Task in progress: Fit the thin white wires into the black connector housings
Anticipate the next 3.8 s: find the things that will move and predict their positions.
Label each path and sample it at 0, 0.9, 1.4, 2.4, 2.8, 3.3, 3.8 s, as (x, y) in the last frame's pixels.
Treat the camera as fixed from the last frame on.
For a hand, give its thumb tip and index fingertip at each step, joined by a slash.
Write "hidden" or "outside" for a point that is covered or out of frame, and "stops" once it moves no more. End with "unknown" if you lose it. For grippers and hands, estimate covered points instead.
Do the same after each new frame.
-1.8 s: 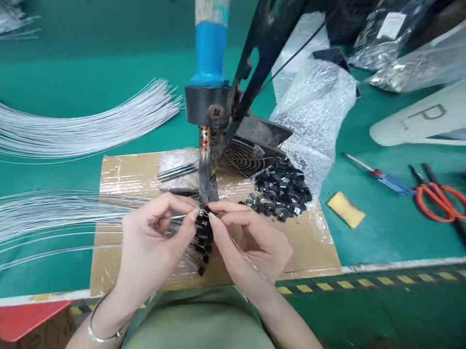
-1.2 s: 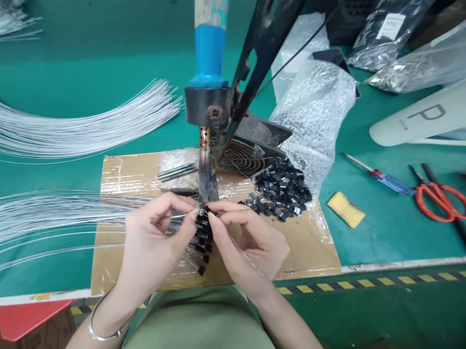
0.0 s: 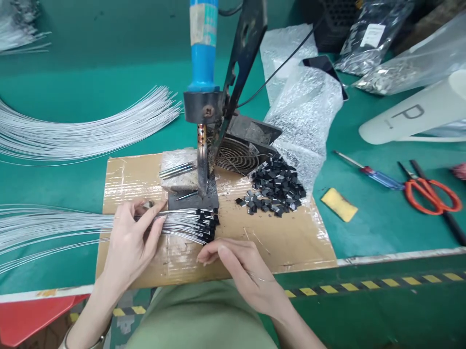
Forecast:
thin silver solder wire: (248, 269) (294, 230) (291, 231) (250, 251) (249, 256) (251, 245) (249, 246)
pair of thin white wires: hidden (101, 134) (87, 126) (118, 228) (115, 226) (120, 220) (122, 225)
left hand: (161, 218)/(165, 201) (113, 121)/(120, 128) (95, 115)/(97, 122) (147, 235)/(141, 245) (166, 243)/(167, 233) (203, 232)/(201, 247) (202, 228)/(201, 240)
right hand: (217, 248)/(199, 264) (303, 212)/(281, 233) (298, 213)/(279, 237) (209, 240)/(217, 253) (212, 243)/(219, 259) (223, 228)/(220, 243) (214, 229)/(204, 230)

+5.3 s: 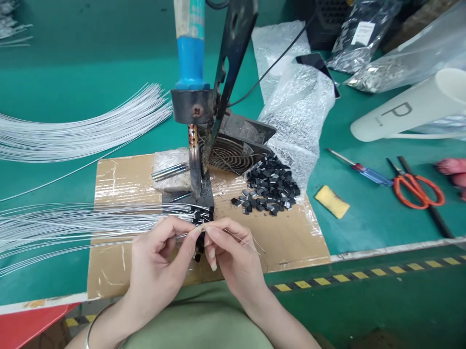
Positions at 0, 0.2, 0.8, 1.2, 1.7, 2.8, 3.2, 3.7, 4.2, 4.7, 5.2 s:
thin silver solder wire: (244, 244) (243, 243) (241, 245) (242, 246) (244, 245) (243, 244) (258, 250) (272, 255) (263, 256) (268, 236) (253, 240)
small black connector housing: hidden hidden hidden hidden hidden (233, 202) (233, 202) (231, 205) (225, 212) (227, 218) (206, 220)
left hand: (193, 232)/(196, 241) (193, 230)/(195, 238) (191, 226)/(192, 235) (189, 231)/(192, 237) (191, 232)/(194, 237) (192, 231)/(194, 236) (193, 227)/(194, 232) (192, 227)/(193, 230) (194, 225)/(193, 227) (192, 223)/(191, 226) (198, 227)/(199, 232)
right hand: (208, 229)/(206, 235) (209, 228)/(205, 233) (207, 228)/(201, 227) (202, 230)/(201, 231) (203, 233)/(203, 233) (208, 230)/(205, 231) (222, 217)/(218, 212) (237, 208)/(230, 210) (228, 213)/(228, 214) (228, 218)/(230, 215) (207, 221)/(206, 222)

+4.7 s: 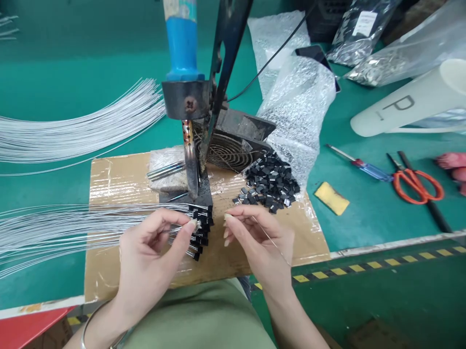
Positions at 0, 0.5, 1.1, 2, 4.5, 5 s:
thin silver solder wire: (268, 236) (252, 241) (249, 242) (241, 238) hidden hidden
small black connector housing: (226, 218) (203, 222) (201, 221) (195, 208) hidden hidden
left hand: (189, 224)/(188, 227) (195, 228)/(197, 233) (194, 228)/(196, 233) (194, 213)/(190, 219) unknown
right hand: (227, 218)/(228, 215) (205, 221)/(204, 222) (204, 222)/(204, 221) (231, 220)/(234, 240) (445, 193)/(394, 211) unknown

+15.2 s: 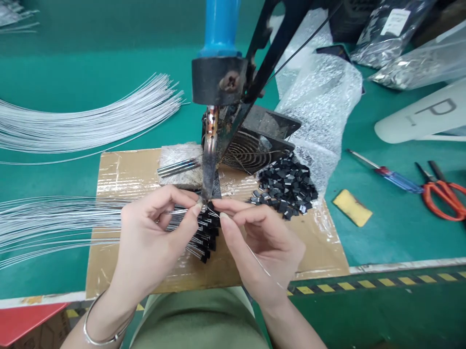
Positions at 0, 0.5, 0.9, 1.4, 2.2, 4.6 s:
thin silver solder wire: (248, 246) (248, 246) (247, 247) (247, 247) (248, 251) (317, 226)
pair of thin white wires: (106, 226) (107, 226) (107, 227) (105, 227) (105, 228) (32, 262)
left hand: (199, 208)/(199, 214) (198, 207)/(198, 212) (199, 207)/(197, 213) (198, 208)/(198, 213) (199, 209)/(198, 217) (155, 224)/(145, 241)
right hand: (222, 222)/(230, 229) (222, 220)/(230, 230) (221, 221)/(228, 230) (220, 221)/(227, 228) (219, 222)/(223, 231) (308, 225)/(296, 224)

